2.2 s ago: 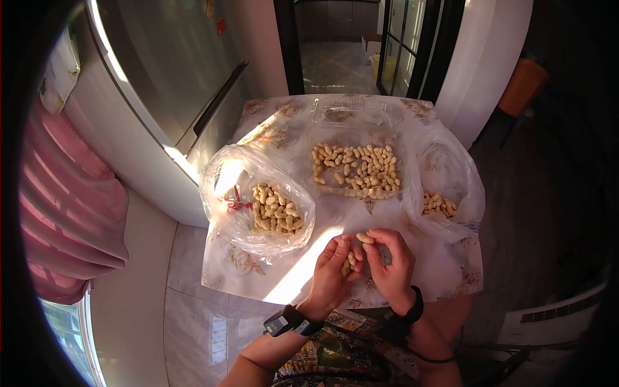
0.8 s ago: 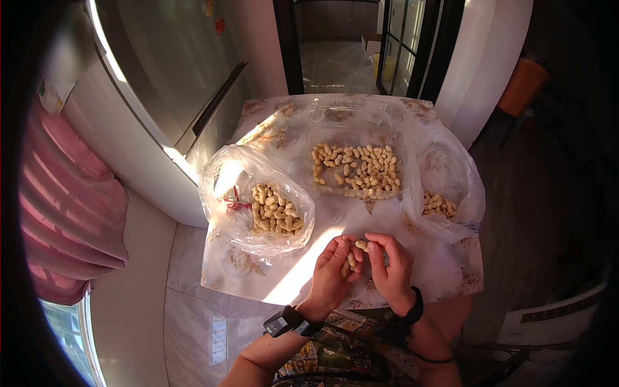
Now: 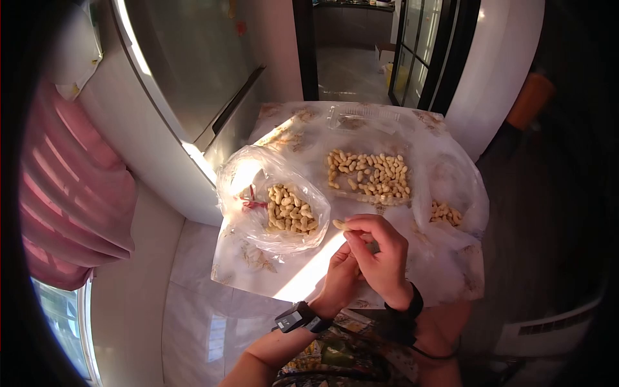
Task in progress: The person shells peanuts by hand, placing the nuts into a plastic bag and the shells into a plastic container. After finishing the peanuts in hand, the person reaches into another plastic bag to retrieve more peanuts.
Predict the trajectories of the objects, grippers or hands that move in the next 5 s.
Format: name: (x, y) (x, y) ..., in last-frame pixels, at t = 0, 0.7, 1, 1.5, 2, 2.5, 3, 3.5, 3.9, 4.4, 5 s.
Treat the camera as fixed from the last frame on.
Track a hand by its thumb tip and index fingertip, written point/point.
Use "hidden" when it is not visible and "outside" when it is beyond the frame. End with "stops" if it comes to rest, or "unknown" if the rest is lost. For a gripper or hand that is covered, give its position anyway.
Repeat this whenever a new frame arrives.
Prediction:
clear plastic bag of peanuts with red tie: (274, 201) (274, 201) (274, 201) (274, 201) (274, 201) (272, 199) (282, 202) (278, 205) (276, 200) (277, 211) (284, 217)
translucent white plastic bag of peanuts: (451, 196) (451, 196) (451, 196) (451, 196) (440, 207) stops
handful of peanuts: (358, 258) (357, 255) (357, 257) (340, 275) (342, 276) (343, 278) (344, 280) hidden hidden hidden hidden
left hand: (360, 245)/(371, 242) (341, 237)/(362, 230) (346, 238)/(362, 235) (337, 252)/(349, 257) (342, 252)/(351, 258) (348, 263)/(348, 248) (344, 253)/(351, 257) (350, 260)/(354, 251) (283, 231)/(295, 226) (266, 246)/(276, 238) (400, 268)/(416, 246)
right hand: (349, 236)/(352, 226) (373, 251)/(375, 244) (371, 255)/(373, 247) (418, 239)/(438, 212) (401, 253)/(407, 224) (302, 256)/(295, 232) (341, 247)/(337, 247) (314, 257)/(308, 246) (304, 233)/(301, 219) (316, 247)/(314, 234) (427, 269)/(427, 256)

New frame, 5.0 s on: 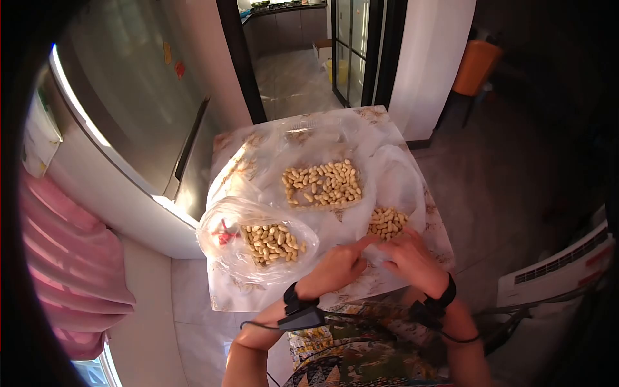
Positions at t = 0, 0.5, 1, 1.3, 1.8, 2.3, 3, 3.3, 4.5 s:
single peanut pod: hidden hidden hidden hidden hidden (398, 230) (380, 234) (282, 240) hidden
left hand: (363, 263)/(373, 242) (366, 244)/(369, 238) (357, 250)/(359, 243) (358, 253)/(361, 246) (356, 251)/(358, 245) (356, 251)/(359, 245) (358, 250)/(359, 243) (352, 247)/(351, 238) (340, 261)/(342, 261)
right hand: (389, 257)/(385, 246) (401, 262)/(404, 255) (382, 265)/(383, 252) (397, 259)/(398, 250) (398, 233)/(401, 225) (402, 232)/(401, 222) (384, 234)/(384, 217) (290, 243)/(285, 227) (348, 255)/(347, 245)

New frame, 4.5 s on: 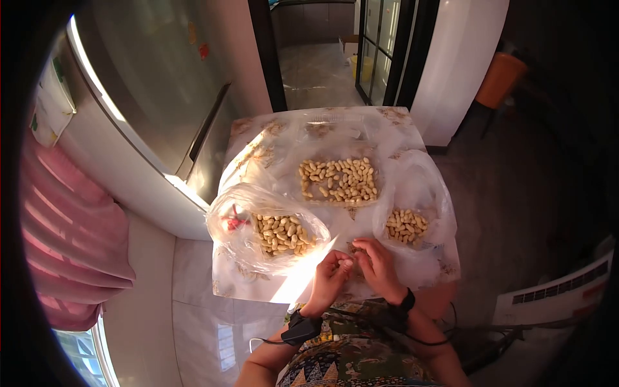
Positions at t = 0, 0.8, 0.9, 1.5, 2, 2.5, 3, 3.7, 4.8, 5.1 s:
left hand: (350, 260)/(351, 260) (347, 257)/(350, 253) (348, 259)/(350, 254) (348, 259)/(348, 255) (345, 258)/(347, 253) (343, 255)/(348, 263) (347, 259)/(350, 256) (322, 243)/(343, 250) (342, 253)/(351, 255) (346, 257)/(352, 262)
right hand: (358, 255)/(358, 245) (355, 259)/(356, 255) (357, 257)/(357, 254) (354, 259)/(357, 256) (355, 261)/(356, 253) (356, 258)/(358, 254) (355, 256)/(357, 250) (347, 266)/(350, 256) (347, 274)/(355, 260) (347, 275)/(355, 259)

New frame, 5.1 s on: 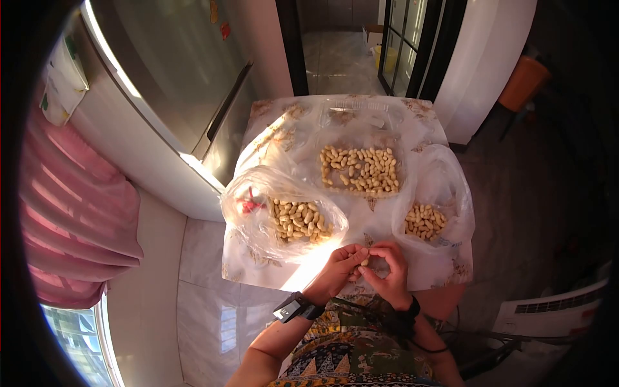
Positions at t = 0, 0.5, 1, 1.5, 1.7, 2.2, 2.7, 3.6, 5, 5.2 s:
single peanut pod: (366, 260) (368, 253) (367, 253) (367, 255) (367, 255) (368, 255) (368, 255) (352, 253) hidden hidden
left hand: (364, 249)/(369, 255) (362, 249)/(365, 250) (362, 251)/(366, 251) (359, 248)/(363, 254) (360, 249)/(363, 253) (363, 252)/(368, 251) (363, 251)/(366, 251) (364, 253)/(366, 248) (349, 242)/(366, 246) (355, 247)/(365, 247)
right hand: (363, 267)/(372, 252) (371, 257)/(374, 251) (370, 257)/(372, 251) (368, 259)/(371, 253) (367, 259)/(371, 253) (367, 259)/(371, 253) (367, 259)/(371, 252) (358, 259)/(363, 250) (364, 262)/(367, 256) (366, 261)/(368, 255)

